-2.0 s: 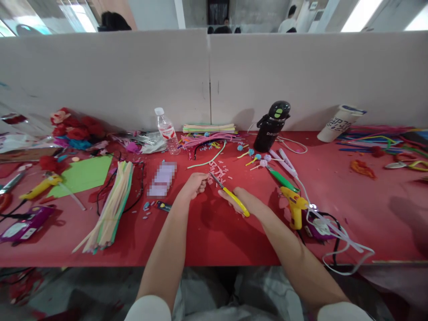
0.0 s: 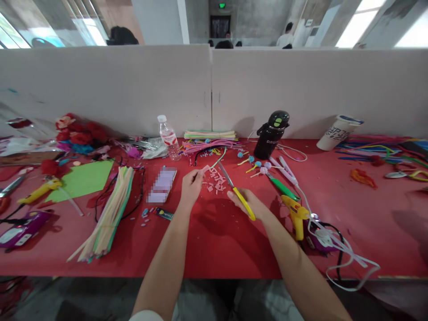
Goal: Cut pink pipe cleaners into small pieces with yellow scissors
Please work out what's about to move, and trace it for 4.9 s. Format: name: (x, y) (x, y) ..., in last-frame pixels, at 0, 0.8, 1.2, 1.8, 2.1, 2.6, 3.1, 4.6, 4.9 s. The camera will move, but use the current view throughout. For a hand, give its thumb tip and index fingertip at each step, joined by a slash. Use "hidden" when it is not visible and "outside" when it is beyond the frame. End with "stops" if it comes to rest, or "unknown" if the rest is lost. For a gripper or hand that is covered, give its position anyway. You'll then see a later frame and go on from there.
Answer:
yellow-handled scissors: (237, 193) (229, 199) (230, 199) (229, 200) (231, 200) (228, 199) (229, 198) (239, 188) (247, 183)
short pink pipe cleaner: (203, 170) (209, 172) (210, 172) (211, 174) (214, 179) (213, 180) (213, 184) hidden hidden
left hand: (204, 172)/(205, 179) (209, 174)/(210, 181) (211, 175)/(210, 183) (213, 176)/(211, 185) (216, 179)/(213, 186) (216, 179)/(212, 186) (215, 183)/(213, 191) (189, 161)/(187, 160) (192, 168)/(192, 168)
right hand: (230, 194)/(239, 201) (222, 204)/(232, 207) (223, 203)/(233, 206) (222, 201)/(233, 213) (222, 201)/(235, 218) (220, 198)/(234, 215) (222, 196)/(232, 212) (232, 188)/(241, 201) (240, 181)/(245, 197)

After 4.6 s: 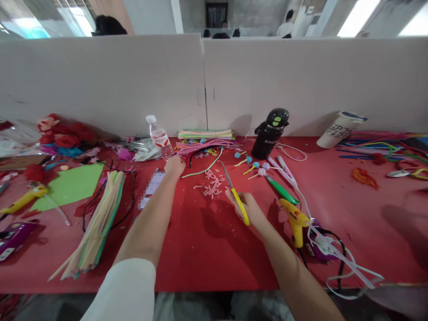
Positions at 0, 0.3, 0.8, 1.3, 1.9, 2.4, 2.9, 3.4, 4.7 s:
yellow-handled scissors: (235, 194) (244, 191) (241, 194) (244, 191) (243, 190) (244, 194) (242, 191) (244, 219) (244, 219)
light green pipe cleaner: (208, 168) (208, 168) (208, 168) (208, 168) (208, 168) (211, 165) (210, 161) (242, 208) (217, 217)
left hand: (184, 164)/(182, 163) (186, 171)/(187, 172) (201, 198)/(199, 195) (209, 178)/(214, 175) (221, 166)/(223, 165) (207, 167)/(206, 167) (202, 168)/(203, 169) (220, 198)/(219, 197) (221, 191)/(221, 187)
right hand: (228, 194)/(238, 209) (236, 187)/(242, 203) (236, 191)/(245, 198) (238, 188)/(245, 195) (238, 188)/(243, 194) (241, 195)/(249, 195) (242, 194)/(249, 190) (247, 188)/(245, 186) (235, 196)/(229, 192)

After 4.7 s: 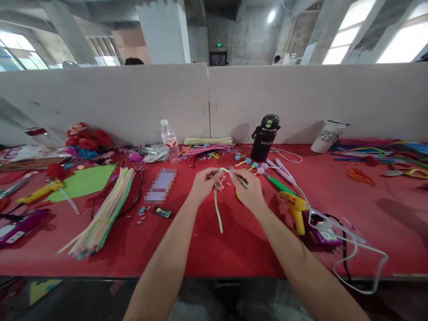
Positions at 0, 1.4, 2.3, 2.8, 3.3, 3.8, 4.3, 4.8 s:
light green pipe cleaner: (218, 178) (227, 173) (227, 173) (227, 174) (227, 171) (229, 170) (229, 172) (228, 175)
left hand: (222, 174)/(222, 174) (224, 180)/(225, 184) (225, 178)/(227, 179) (227, 179)/(227, 185) (225, 176)/(225, 179) (224, 176)/(224, 177) (225, 177)/(225, 180) (227, 180)/(226, 185)

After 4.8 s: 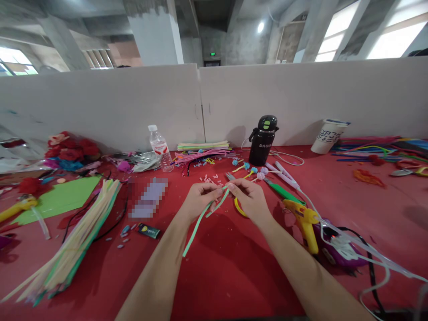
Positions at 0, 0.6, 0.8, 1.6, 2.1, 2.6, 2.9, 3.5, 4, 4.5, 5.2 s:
left hand: (223, 192)/(222, 196) (221, 188)/(222, 191) (221, 187)/(222, 190) (219, 185)/(218, 187) (221, 187)/(221, 189) (223, 190)/(225, 191) (223, 191)/(225, 192) (222, 189)/(224, 190) (219, 187)/(220, 185) (222, 194)/(225, 196) (227, 204)/(232, 191)
right hand: (230, 186)/(228, 187) (230, 186)/(228, 186) (228, 187)/(226, 185) (226, 188)/(227, 196) (230, 187)/(225, 188) (231, 184)/(228, 190) (226, 190)/(226, 193) (230, 191)/(225, 189) (230, 190)/(228, 184) (225, 194)/(224, 187) (227, 190)/(226, 192)

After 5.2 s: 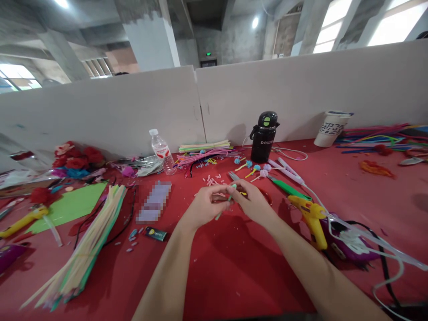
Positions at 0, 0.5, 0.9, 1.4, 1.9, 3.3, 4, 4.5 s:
light green pipe cleaner: (232, 190) (227, 191) (228, 191) (225, 191) (223, 196) (222, 197) (224, 201) (227, 196)
left hand: (231, 203)/(235, 190) (218, 194)/(227, 189) (226, 195)/(230, 191) (223, 196)/(229, 194) (221, 189)/(224, 185) (225, 191)/(224, 198) (224, 203)/(225, 191) (223, 195)/(226, 186)
right hand: (231, 189)/(230, 192) (230, 197)/(226, 197) (231, 198)/(227, 202) (234, 197)/(224, 196) (229, 197)/(222, 198) (227, 199)/(228, 199) (230, 202)/(221, 202) (229, 200)/(231, 205)

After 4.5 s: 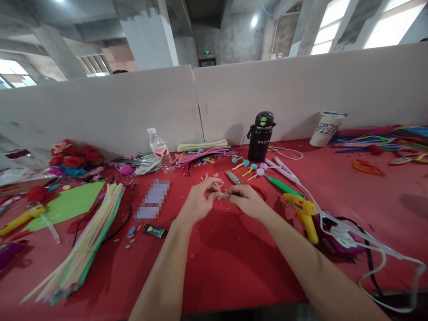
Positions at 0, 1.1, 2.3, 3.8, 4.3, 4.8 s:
left hand: (219, 193)/(223, 184) (221, 196)/(218, 204) (223, 195)/(226, 196) (224, 195)/(221, 203) (223, 195)/(220, 204) (227, 199)/(219, 207)

